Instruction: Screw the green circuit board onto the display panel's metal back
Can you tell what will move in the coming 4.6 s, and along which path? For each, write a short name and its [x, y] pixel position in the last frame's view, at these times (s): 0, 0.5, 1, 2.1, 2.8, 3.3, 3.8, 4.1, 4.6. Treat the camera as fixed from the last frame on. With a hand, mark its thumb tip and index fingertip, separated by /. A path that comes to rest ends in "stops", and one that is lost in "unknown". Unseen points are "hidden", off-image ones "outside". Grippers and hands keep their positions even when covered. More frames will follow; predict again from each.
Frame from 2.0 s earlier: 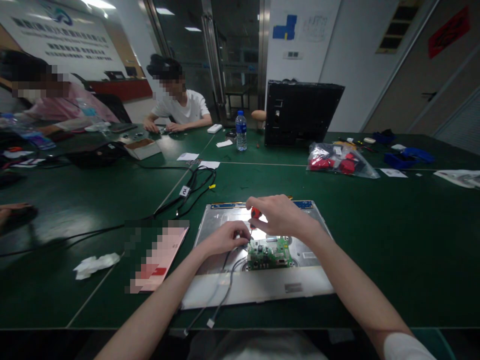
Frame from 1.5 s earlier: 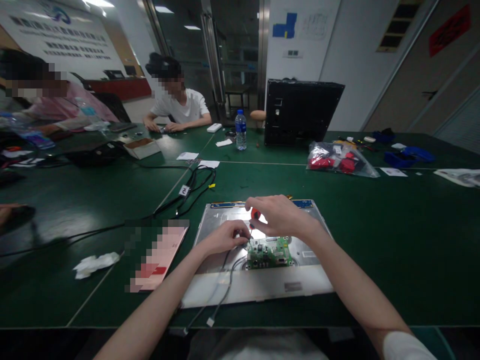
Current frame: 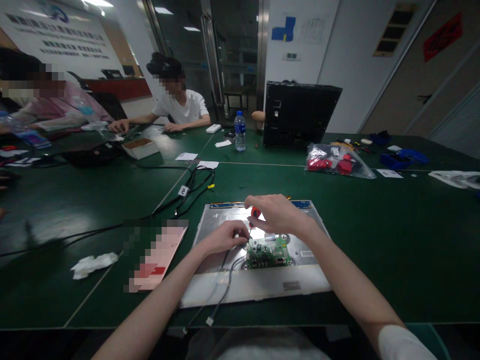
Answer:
right hand: [251, 218]/[246, 211] [253, 222]/[245, 212] [252, 217]/[248, 210] [258, 224]/[249, 214] stops

